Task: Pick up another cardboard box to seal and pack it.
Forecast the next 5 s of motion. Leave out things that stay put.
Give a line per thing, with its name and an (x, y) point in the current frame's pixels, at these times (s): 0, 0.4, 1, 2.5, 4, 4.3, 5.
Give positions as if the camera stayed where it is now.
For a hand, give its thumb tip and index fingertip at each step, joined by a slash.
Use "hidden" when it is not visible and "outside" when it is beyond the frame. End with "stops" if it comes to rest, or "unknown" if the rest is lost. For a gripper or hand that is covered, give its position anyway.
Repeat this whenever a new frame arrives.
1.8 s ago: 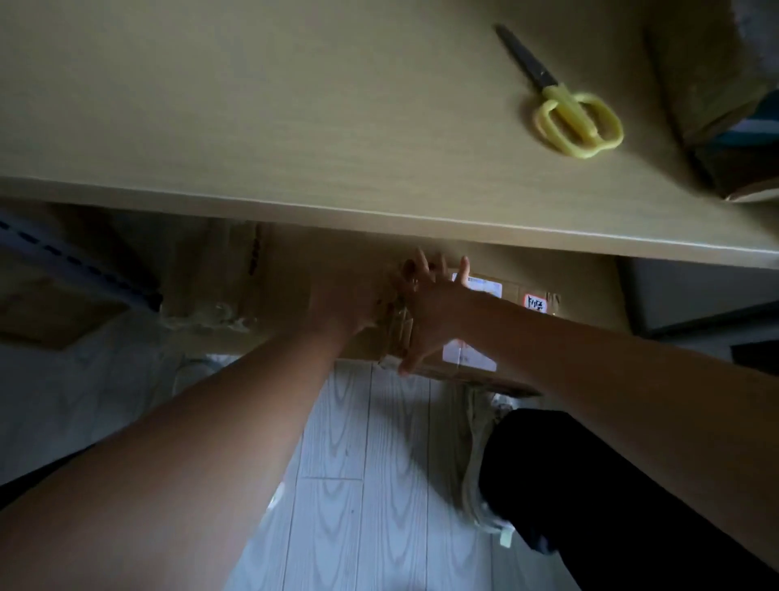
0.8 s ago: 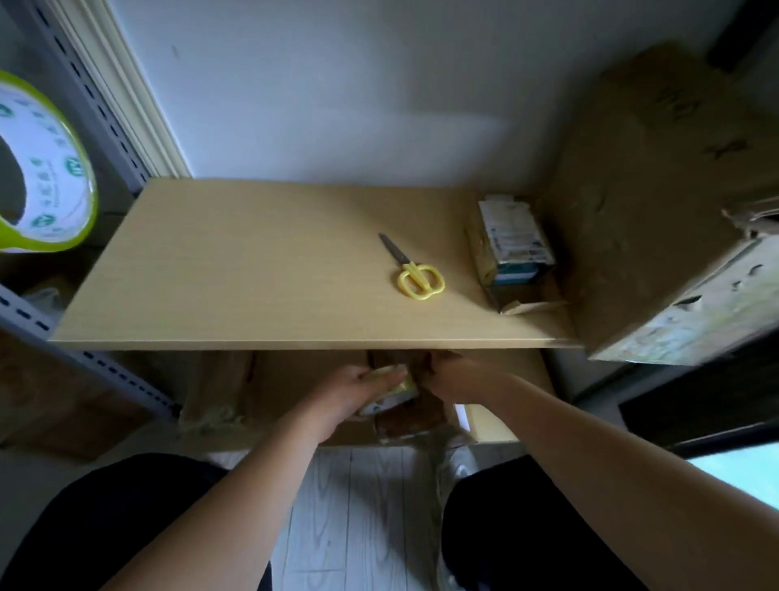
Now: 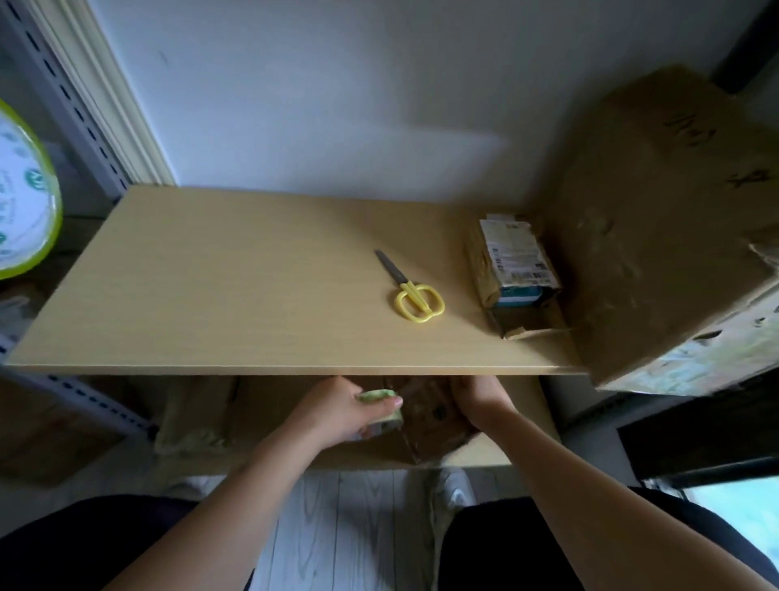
taped cardboard box with shipping label: (435, 417) (445, 420) (442, 419) (410, 413) stops
thin pale green tape roll: (380, 412) (400, 410) (411, 415) (378, 434) (374, 466) (371, 462) (366, 469)
yellow-handled scissors: (410, 290) (410, 290) (410, 290) (410, 290) (401, 316) (413, 454) (432, 466)
left hand: (401, 397)/(373, 422) (422, 404)/(389, 430) (426, 420)/(429, 432) (396, 426)/(381, 420) (396, 429)/(394, 427) (398, 435)/(394, 426) (391, 434)/(391, 421)
right hand: (447, 369)/(449, 370) (457, 362)/(461, 364) (448, 361)/(458, 362) (423, 430)/(415, 382) (418, 320)/(421, 313) (416, 478)/(433, 473) (417, 470)/(434, 490)

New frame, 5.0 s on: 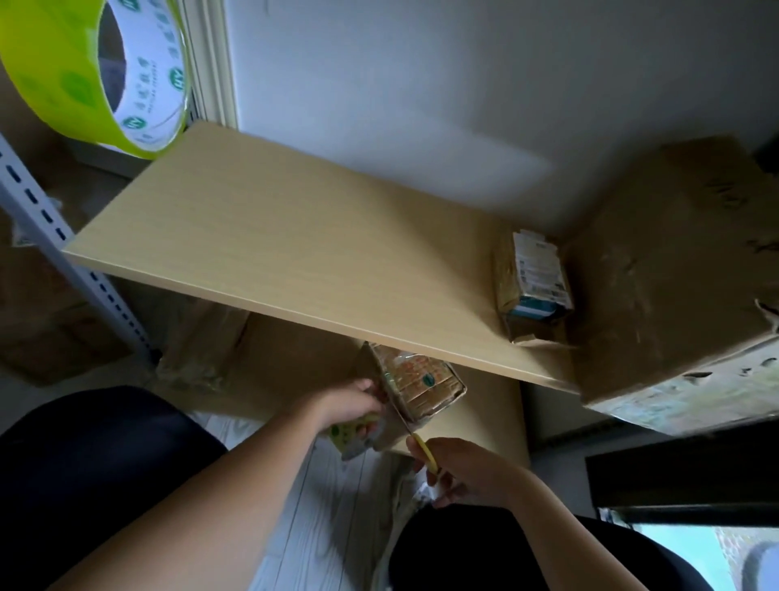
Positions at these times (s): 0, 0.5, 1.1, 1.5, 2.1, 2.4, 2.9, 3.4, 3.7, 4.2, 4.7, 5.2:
thin pale green tape roll: (353, 434) (346, 436) (324, 445) (328, 446) (347, 414) (359, 417) (356, 452) (369, 447) (366, 445) (367, 457) (351, 478) (345, 480)
yellow-handled scissors: (417, 442) (407, 442) (446, 301) (462, 287) stops
left hand: (384, 408)/(384, 397) (380, 417)/(381, 409) (354, 426)/(361, 416) (358, 424)/(352, 386) (368, 396)/(357, 356) (373, 416)/(365, 348) (369, 470)/(372, 387) (370, 466)/(376, 381) (373, 473)/(378, 385) (372, 474)/(380, 389) (370, 480)/(375, 396) (365, 466)/(385, 452)
right hand: (405, 442)/(415, 465) (411, 445)/(416, 467) (453, 324)/(469, 319) (447, 325)/(447, 320) (392, 386)/(413, 349) (396, 380)/(381, 367) (378, 482)/(376, 449) (390, 468)/(402, 435) (393, 463)/(393, 458) (404, 472)/(395, 469) (392, 460)/(381, 460) (381, 469)/(373, 472)

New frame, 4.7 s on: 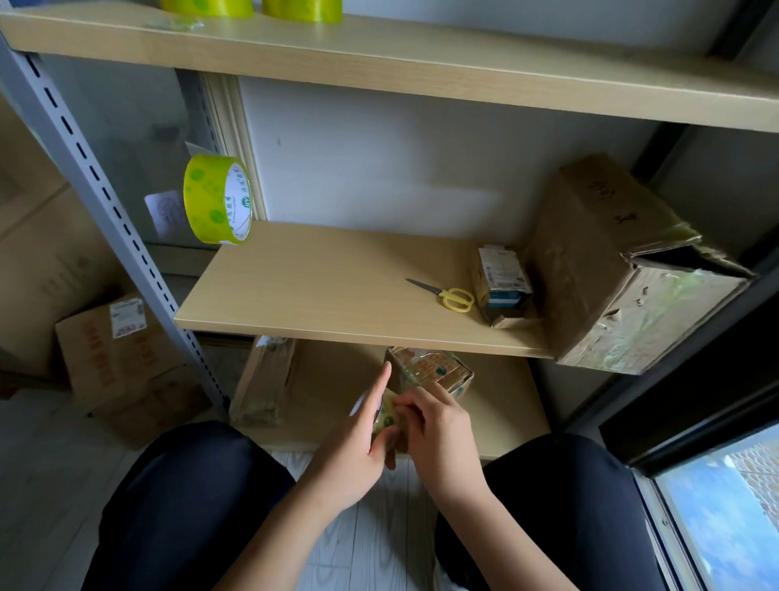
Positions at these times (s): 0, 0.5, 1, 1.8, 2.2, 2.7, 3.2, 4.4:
taped cardboard box with shipping label: (428, 383) (428, 383) (428, 383) (428, 383) (428, 383) (428, 383) (413, 387) (394, 433)
thin pale green tape roll: (381, 414) (379, 422) (343, 450) (290, 374) (294, 367) (289, 366) (294, 358) (294, 358)
left hand: (396, 422)/(387, 359) (393, 418)/(404, 405) (356, 399)/(363, 408) (295, 347)/(299, 352) (294, 345)/(296, 346) (291, 331)/(301, 332) (310, 416)/(308, 416) (353, 412)/(349, 441)
right hand: (409, 407)/(400, 406) (402, 412)/(396, 412) (365, 387)/(364, 388) (295, 315)/(314, 288) (326, 324)/(309, 303) (269, 323)/(286, 292) (412, 383)/(429, 349) (417, 424)/(440, 360)

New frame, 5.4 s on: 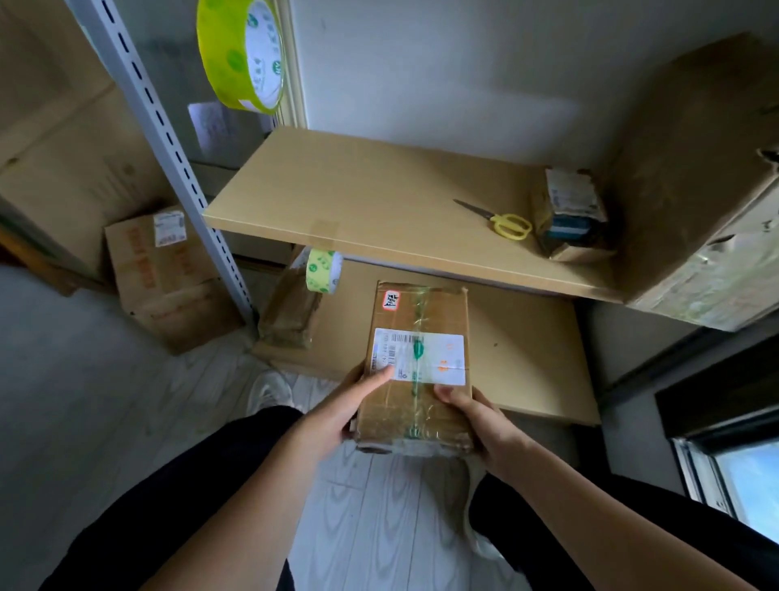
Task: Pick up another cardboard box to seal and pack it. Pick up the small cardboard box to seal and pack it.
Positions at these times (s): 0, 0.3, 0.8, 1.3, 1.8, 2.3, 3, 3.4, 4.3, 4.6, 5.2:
taped cardboard box with shipping label: (416, 366) (393, 349) (366, 311) (361, 302) stops
small cardboard box with teal contents: (570, 213) (570, 213) (570, 213) (570, 213) (570, 213) (570, 213) (571, 211) (511, 308) (489, 300) (485, 304) (453, 297)
left hand: (400, 369)/(395, 364) (378, 370)/(374, 367) (334, 318)/(333, 327) (336, 312)/(327, 336) (444, 328)/(439, 340) (482, 267)/(494, 265) (508, 203)/(500, 185) (557, 306)/(518, 211) (530, 332)/(489, 259) (519, 310)/(472, 253) (435, 275)/(447, 287)
right hand: (434, 392)/(437, 384) (410, 361)/(410, 373) (389, 338)/(387, 337) (386, 321)/(390, 342) (494, 292)/(492, 312) (589, 286)/(597, 243) (601, 220)/(591, 221) (646, 209)/(643, 206) (514, 241)/(528, 181) (522, 258)/(515, 256) (489, 244)/(480, 243)

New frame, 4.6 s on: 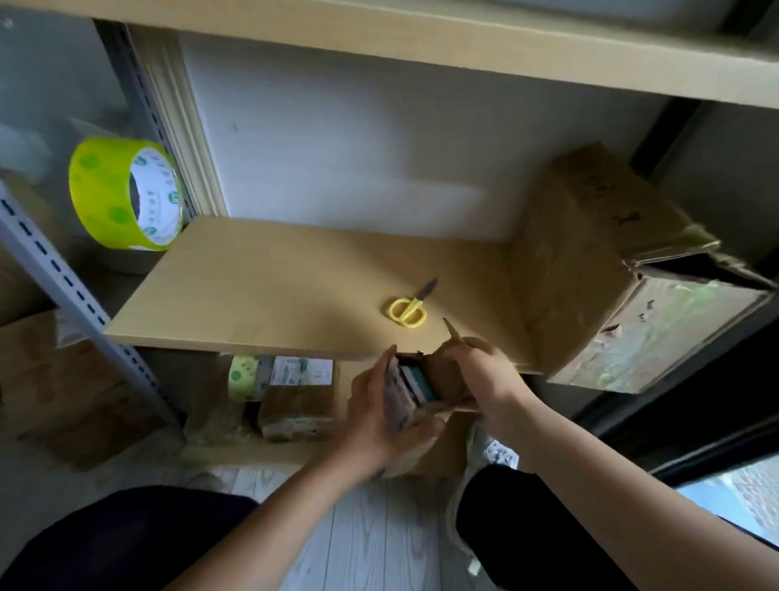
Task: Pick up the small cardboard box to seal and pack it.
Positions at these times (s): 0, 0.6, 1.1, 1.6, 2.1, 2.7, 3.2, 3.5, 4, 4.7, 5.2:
small cardboard box with teal contents: (420, 392) (389, 390) (410, 374) (378, 393) (396, 386) (392, 384) (399, 389) (402, 388) (394, 386) (397, 394) (390, 399)
left hand: (447, 415)/(400, 349) (366, 376)/(379, 386) (383, 370)/(389, 370) (374, 380)/(378, 371) (371, 375)/(377, 371) (385, 389)/(379, 370) (381, 390)/(387, 369) (389, 390)/(395, 370) (371, 379)/(369, 368) (397, 402)/(377, 347) (392, 390)/(376, 371)
right hand: (446, 353)/(440, 352) (412, 348)/(403, 348) (447, 336)/(436, 336) (399, 380)/(379, 325) (423, 367)/(420, 308) (418, 392)/(402, 313) (420, 376)/(421, 328) (429, 389)/(421, 329) (421, 390)/(416, 348) (398, 396)/(416, 350) (415, 393)/(412, 347)

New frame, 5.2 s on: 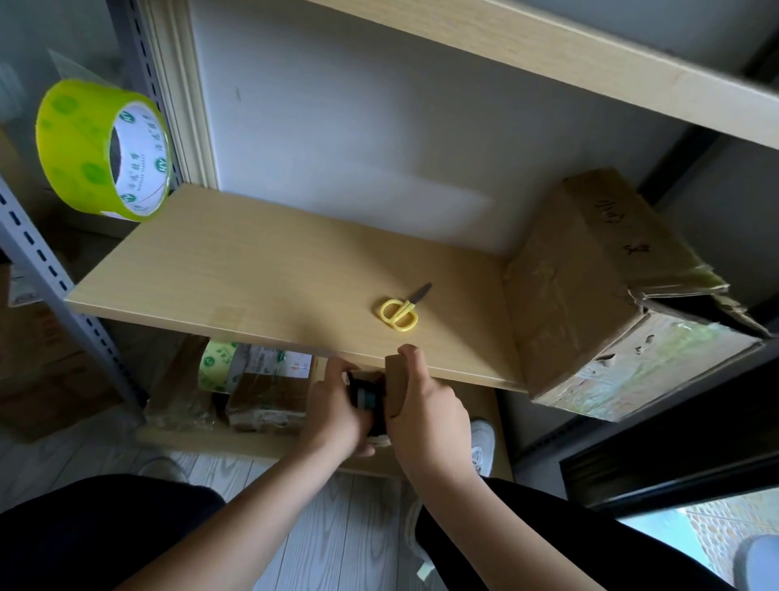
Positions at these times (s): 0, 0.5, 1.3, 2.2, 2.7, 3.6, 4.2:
small cardboard box with teal contents: (370, 402) (362, 406) (394, 391) (404, 388) (396, 398) (423, 384) (463, 366)
left hand: (375, 395)/(361, 373) (363, 398)/(358, 373) (390, 404)/(395, 348) (416, 431)/(412, 341) (423, 434)/(418, 346) (439, 428)/(419, 324) (433, 343)/(440, 321)
right hand: (401, 402)/(403, 353) (378, 429)/(386, 360) (396, 380)/(404, 346) (425, 345)/(400, 347) (408, 353)/(402, 360) (444, 366)/(460, 404) (474, 361)/(467, 381)

